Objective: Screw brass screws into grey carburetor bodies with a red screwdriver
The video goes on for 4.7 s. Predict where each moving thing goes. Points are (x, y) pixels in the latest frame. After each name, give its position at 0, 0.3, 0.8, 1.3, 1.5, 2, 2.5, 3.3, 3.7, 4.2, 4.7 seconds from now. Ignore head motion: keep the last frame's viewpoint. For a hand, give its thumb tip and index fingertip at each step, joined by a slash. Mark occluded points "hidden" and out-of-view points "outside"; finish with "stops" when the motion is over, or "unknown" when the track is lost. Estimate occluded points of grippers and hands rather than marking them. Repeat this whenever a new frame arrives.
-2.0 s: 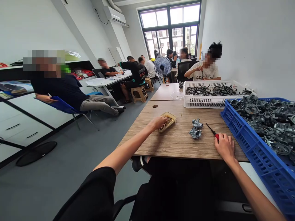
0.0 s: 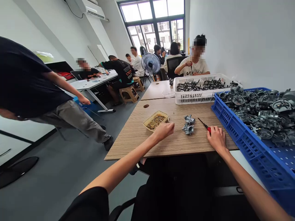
red-handled screwdriver: (206, 126) (206, 126) (206, 126) (206, 126) (206, 126) (206, 126) (206, 126) (207, 127) (210, 133) (203, 143) (203, 143)
left hand: (172, 127)/(171, 128) (175, 134)/(175, 135) (172, 133)/(174, 135) (175, 132)/(176, 134) (181, 132)/(181, 133) (185, 131)/(185, 132) (187, 132)/(187, 132) (188, 132)/(185, 127) (187, 132)/(182, 127) stops
right hand: (209, 131)/(209, 129) (209, 131)/(210, 129) (207, 130)/(209, 125) (188, 131)/(191, 121) (189, 130)/(189, 123) (191, 130)/(190, 123) (191, 130)/(189, 123) (208, 130)/(209, 125) (214, 136)/(212, 139) (206, 146)/(208, 150) (205, 146)/(207, 151)

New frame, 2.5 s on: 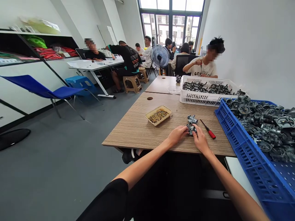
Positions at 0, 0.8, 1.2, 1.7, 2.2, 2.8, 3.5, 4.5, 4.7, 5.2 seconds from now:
red-handled screwdriver: (208, 130) (208, 130) (210, 137) (203, 145) (203, 146) (202, 146) (201, 146) (204, 143) stops
grey carburetor body: (191, 128) (188, 128) (186, 127) (184, 129) stops
left hand: (188, 132)/(188, 132) (190, 132)/(187, 127) (188, 132)/(184, 126) (187, 134)/(183, 127) (186, 134)/(184, 127) (187, 134)/(183, 127) (186, 134)/(185, 125) stops
right hand: (193, 131)/(192, 124) (209, 134)/(211, 129) (214, 141)/(212, 143) (205, 149)/(207, 153) (205, 149)/(206, 153) (204, 148)/(206, 154) (202, 151)/(203, 154) (207, 143)/(205, 150) (206, 144)/(206, 150) (205, 148)/(206, 147)

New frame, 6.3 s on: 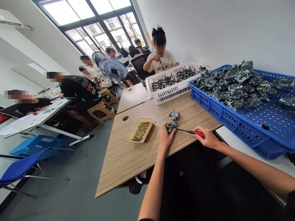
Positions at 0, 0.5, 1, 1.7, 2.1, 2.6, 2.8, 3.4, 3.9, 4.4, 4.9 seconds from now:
red-handled screwdriver: (192, 132) (192, 132) (192, 133) (192, 133) (192, 133) (192, 132) (192, 133) (192, 133) (192, 129) (192, 125) (192, 126)
right hand: (195, 135)/(195, 133) (195, 135)/(195, 133) (195, 136)/(195, 134) (195, 134)/(196, 135) (195, 133)/(196, 136) (195, 133)/(196, 136) (195, 133)/(196, 136) (194, 133)/(195, 135) (195, 131)/(197, 130) (197, 126)/(198, 124) (196, 126)/(197, 127)

